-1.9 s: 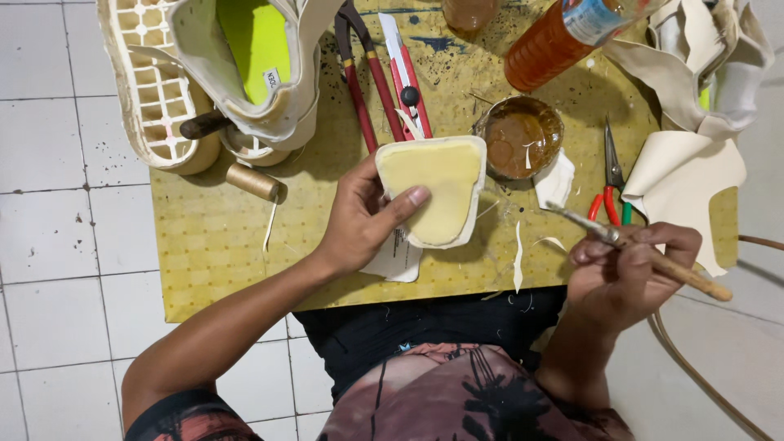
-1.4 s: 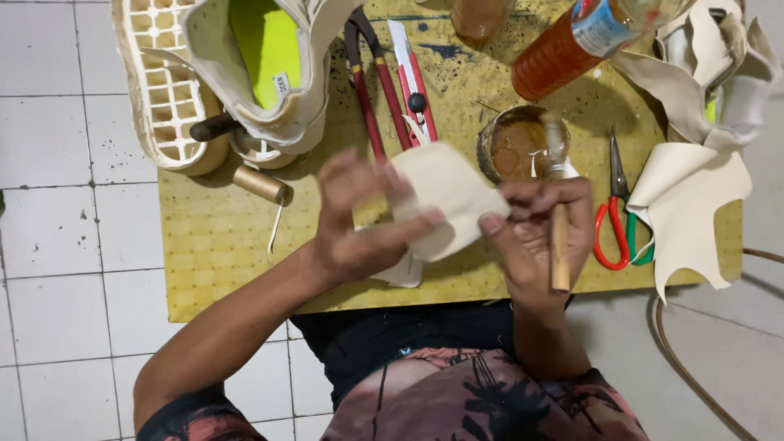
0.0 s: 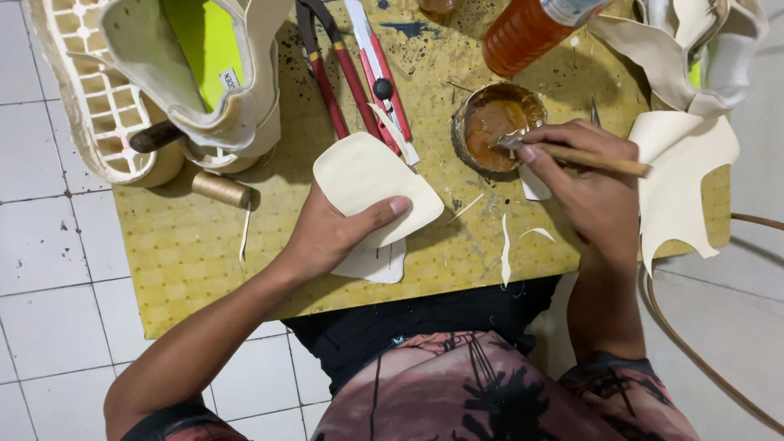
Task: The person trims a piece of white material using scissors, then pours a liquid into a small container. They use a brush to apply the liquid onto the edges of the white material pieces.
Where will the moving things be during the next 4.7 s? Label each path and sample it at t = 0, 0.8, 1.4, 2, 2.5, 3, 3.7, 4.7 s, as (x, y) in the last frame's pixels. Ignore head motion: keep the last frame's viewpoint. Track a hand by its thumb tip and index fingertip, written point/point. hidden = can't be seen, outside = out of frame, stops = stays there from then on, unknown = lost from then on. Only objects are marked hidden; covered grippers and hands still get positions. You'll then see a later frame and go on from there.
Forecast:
cream padded shoe tongue piece: (375, 190) (384, 192) (385, 201) (386, 206) (381, 201) (381, 200) (385, 204) (375, 189)
wooden-handled glue brush: (568, 156) (593, 198) (556, 234) (552, 226) (546, 242) (546, 249) (550, 224) (551, 246)
left hand: (403, 204)/(392, 172) (398, 204)/(403, 197) (407, 219)/(399, 222) (409, 225)/(400, 228) (405, 218)/(402, 215) (404, 215)/(401, 217) (408, 221)/(402, 220) (395, 202)/(395, 190)
right hand: (519, 150)/(521, 135) (571, 215)/(553, 199) (499, 235)/(503, 220) (493, 223)/(498, 207) (487, 249)/(492, 232) (483, 252)/(491, 236) (492, 218)/(498, 204) (495, 222)/(504, 213)

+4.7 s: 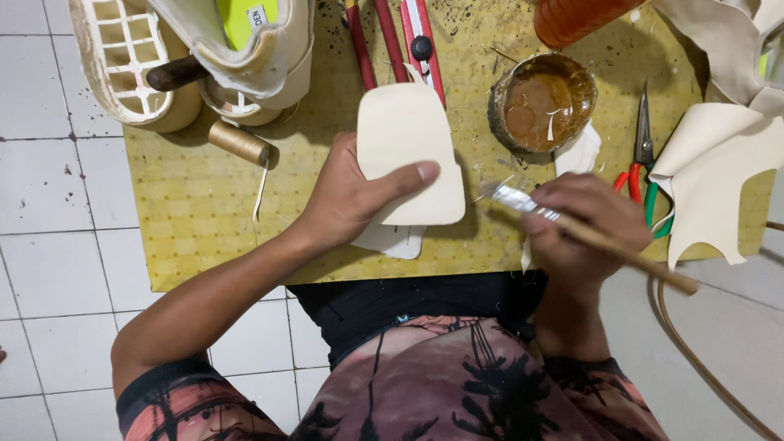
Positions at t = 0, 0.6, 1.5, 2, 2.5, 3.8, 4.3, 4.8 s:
cream padded shoe tongue piece: (409, 156) (426, 171) (436, 170) (436, 171) (439, 176) (432, 169) (427, 159) (427, 160)
wooden-handled glue brush: (588, 236) (691, 150) (586, 257) (588, 252) (602, 235) (587, 248) (555, 282) (563, 281)
left hand: (430, 171)/(428, 159) (438, 182)/(428, 147) (441, 191)/(436, 154) (441, 191)/(438, 156) (443, 197)/(441, 162) (434, 192)/(438, 154) (430, 181)/(428, 147) (430, 184)/(430, 144)
right hand: (529, 205)/(540, 197) (623, 116)/(631, 120) (533, 238)/(548, 227) (537, 231)/(550, 218) (556, 207)/(567, 197) (525, 228)/(539, 223) (498, 260)/(507, 249) (504, 253)/(513, 244)

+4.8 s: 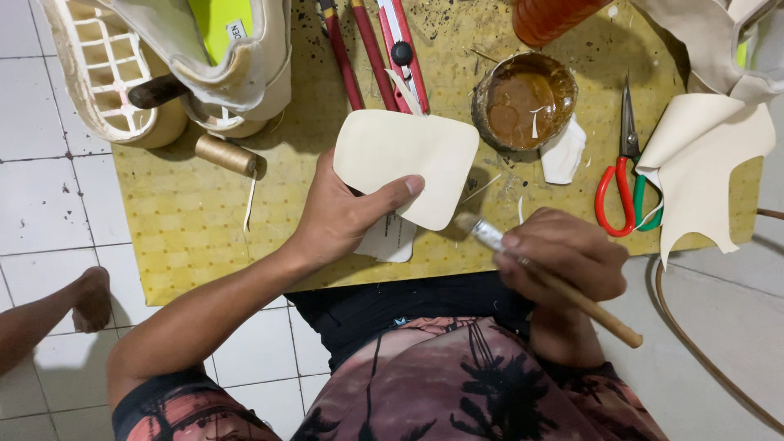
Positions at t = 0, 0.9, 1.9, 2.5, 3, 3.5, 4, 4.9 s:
cream padded shoe tongue piece: (409, 165) (413, 176) (419, 184) (415, 180) (419, 157) (412, 171) (416, 177) (417, 181)
wooden-handled glue brush: (549, 279) (568, 246) (586, 228) (619, 227) (591, 147) (636, 193) (554, 265) (534, 265)
left hand: (414, 188)/(412, 149) (418, 198)/(417, 156) (420, 213)/(421, 164) (416, 198)/(413, 159) (420, 194)/(409, 149) (422, 192)/(417, 164) (432, 201)/(414, 180) (429, 204)/(413, 182)
right hand: (491, 253)/(498, 245) (522, 220)/(532, 216) (537, 207)/(547, 200) (559, 208)/(559, 199) (531, 130)/(539, 118) (570, 170)/(567, 172) (508, 245)/(520, 235) (491, 246)/(505, 235)

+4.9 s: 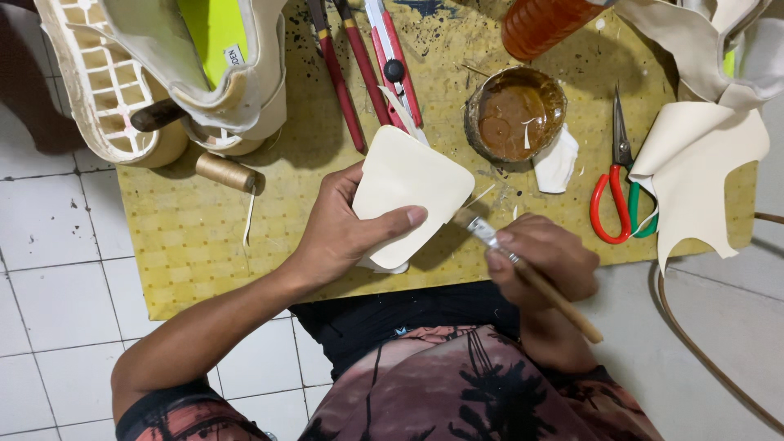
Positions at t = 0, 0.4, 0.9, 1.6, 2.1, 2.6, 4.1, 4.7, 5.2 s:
cream padded shoe tongue piece: (410, 195) (412, 201) (415, 210) (424, 225) (429, 246) (426, 241) (416, 213) (416, 215) (420, 231)
wooden-handled glue brush: (528, 274) (550, 259) (561, 260) (622, 238) (596, 187) (627, 208) (560, 309) (555, 307) (593, 261)
left hand: (422, 217)/(407, 196) (422, 225)/(409, 202) (429, 241)/(419, 211) (430, 249)/(417, 232) (426, 284)/(439, 246) (432, 267)/(431, 243) (422, 247)/(417, 217) (420, 249)/(415, 220) (422, 265)/(421, 233)
right hand: (485, 257)/(499, 245) (510, 233)/(527, 227) (519, 238)/(530, 229) (564, 233)/(564, 226) (523, 188)/(519, 177) (543, 214)/(541, 212) (496, 275)/(508, 273) (500, 282)/(513, 282) (534, 248)/(540, 236)

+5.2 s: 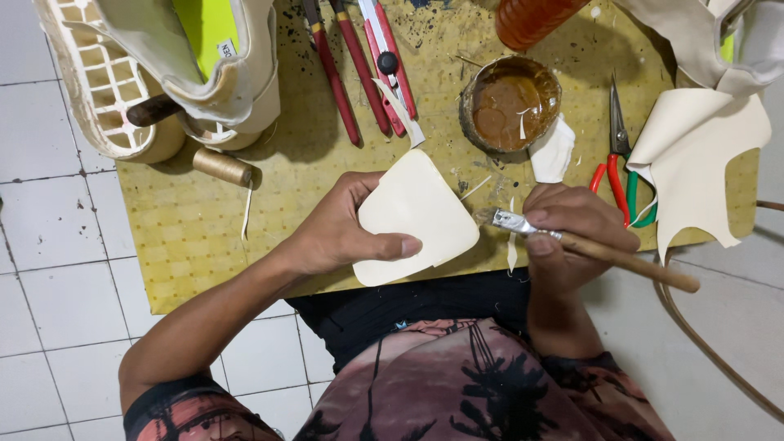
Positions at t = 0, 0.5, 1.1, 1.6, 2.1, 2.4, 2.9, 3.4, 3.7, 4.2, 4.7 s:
cream padded shoe tongue piece: (414, 220) (414, 223) (423, 204) (404, 191) (415, 210) (415, 212) (415, 215) (414, 213) (407, 208) (406, 205) (404, 201)
wooden-handled glue brush: (588, 249) (620, 243) (600, 141) (655, 140) (630, 184) (623, 185) (627, 184) (620, 198) (623, 208) (626, 240) (623, 271)
left hand: (417, 255)/(416, 223) (420, 250)/(420, 227) (425, 232)/(413, 205) (405, 195)/(408, 186) (417, 221)/(405, 227) (418, 222)/(401, 229) (419, 222)/(404, 229) (415, 221)/(405, 225) (411, 215)/(394, 223) (410, 209)/(395, 216) (407, 204)/(404, 203)
right hand: (529, 236)/(535, 225) (553, 242)/(548, 222) (532, 120)/(536, 117) (588, 125)/(581, 134) (571, 191)/(544, 186) (553, 194)/(533, 183) (545, 192)/(528, 188) (534, 197)/(524, 193) (528, 213)/(525, 221) (544, 237)/(538, 231) (544, 256)/(537, 237)

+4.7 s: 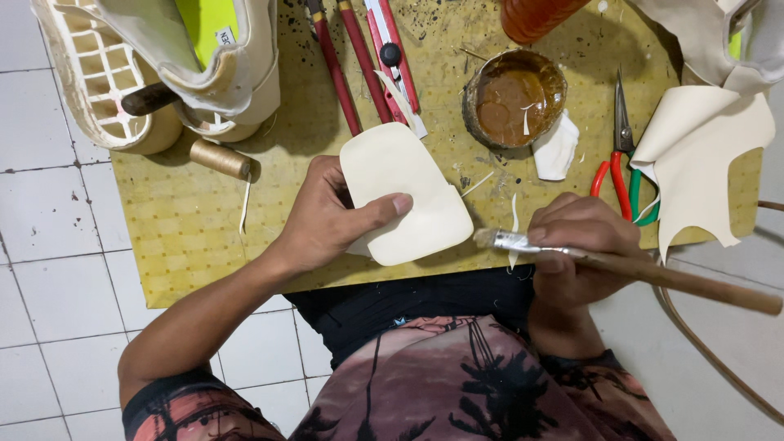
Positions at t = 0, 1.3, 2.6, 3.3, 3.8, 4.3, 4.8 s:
cream padded shoe tongue piece: (405, 196) (411, 209) (405, 179) (393, 171) (380, 153) (382, 168) (392, 175)
wooden-handled glue brush: (627, 269) (599, 252) (578, 299) (544, 268) (562, 146) (619, 182) (553, 282)
left hand: (408, 199)/(405, 198) (411, 219)/(413, 210) (408, 187)/(405, 172) (407, 183)/(395, 149) (396, 176)/(381, 128) (398, 192)/(387, 144) (405, 198)/(396, 150)
right hand: (547, 253)/(540, 234) (532, 243)/(531, 225) (512, 270)/(519, 253) (478, 252)/(488, 237) (509, 124)/(513, 124) (567, 149)/(560, 155) (500, 272)/(507, 242)

